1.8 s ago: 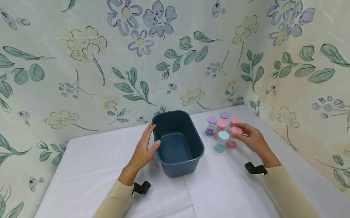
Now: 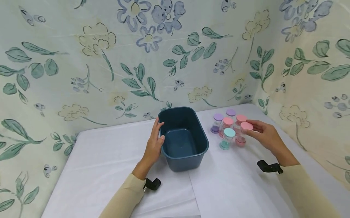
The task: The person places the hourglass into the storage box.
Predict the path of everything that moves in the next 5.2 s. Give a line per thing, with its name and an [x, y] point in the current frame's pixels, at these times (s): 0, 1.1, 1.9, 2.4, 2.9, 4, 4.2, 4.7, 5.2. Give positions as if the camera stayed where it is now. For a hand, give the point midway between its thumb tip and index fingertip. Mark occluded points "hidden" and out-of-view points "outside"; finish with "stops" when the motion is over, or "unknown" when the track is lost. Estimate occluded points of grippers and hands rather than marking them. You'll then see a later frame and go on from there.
pink hourglass: [243, 134] [246, 120] [235, 116] [222, 114] [205, 115] [182, 130] [179, 134] [175, 141] [173, 147]
right hand: [250, 125] [253, 111] [241, 107] [226, 105] [208, 106] [183, 124] [180, 128] [176, 136] [174, 143]

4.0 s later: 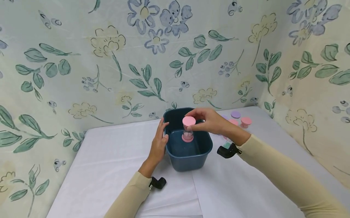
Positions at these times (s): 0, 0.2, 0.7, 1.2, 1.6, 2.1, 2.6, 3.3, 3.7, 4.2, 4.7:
pink hourglass: [188, 129] [186, 132] [181, 139] [179, 145] [180, 147] [180, 149] stops
right hand: [189, 123] [187, 127] [182, 135] [181, 141] [181, 145] [182, 147] [181, 149] [179, 149] [179, 148] [180, 143] [186, 139]

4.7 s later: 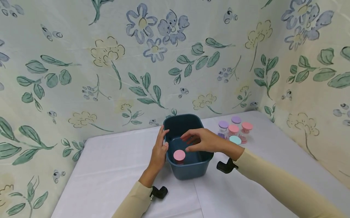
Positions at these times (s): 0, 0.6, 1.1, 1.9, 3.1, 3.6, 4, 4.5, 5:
right hand: [186, 145] [198, 138] [207, 135] [227, 128] [248, 120] [249, 120] [250, 121] [248, 124] [248, 125]

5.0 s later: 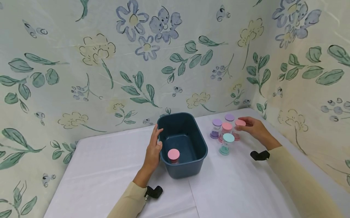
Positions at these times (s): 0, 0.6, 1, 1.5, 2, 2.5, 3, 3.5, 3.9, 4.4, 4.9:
pink hourglass: [238, 130] [237, 130] [237, 130] [239, 129] [242, 123] [241, 118] [236, 113] [219, 112] [208, 111] [192, 118] [184, 124]
right hand: [241, 123] [241, 123] [242, 123] [244, 121] [246, 116] [247, 110] [240, 105] [223, 103] [209, 104] [193, 111] [184, 117]

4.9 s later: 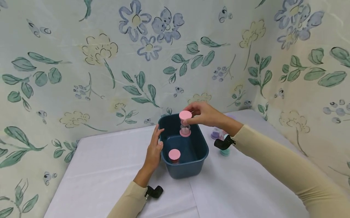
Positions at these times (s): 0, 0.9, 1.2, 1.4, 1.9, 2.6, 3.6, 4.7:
pink hourglass: [185, 124] [180, 133] [179, 135] [178, 137] [176, 140] [174, 142] stops
right hand: [186, 117] [180, 129] [179, 132] [178, 133] [177, 135] [175, 139] [173, 141] [174, 138]

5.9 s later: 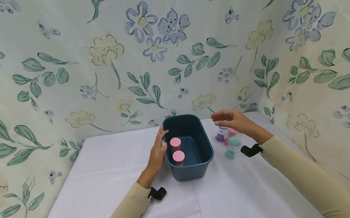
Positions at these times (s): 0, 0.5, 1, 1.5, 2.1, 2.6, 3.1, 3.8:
right hand: [216, 120] [229, 121] [235, 122] [236, 124] [235, 127] stops

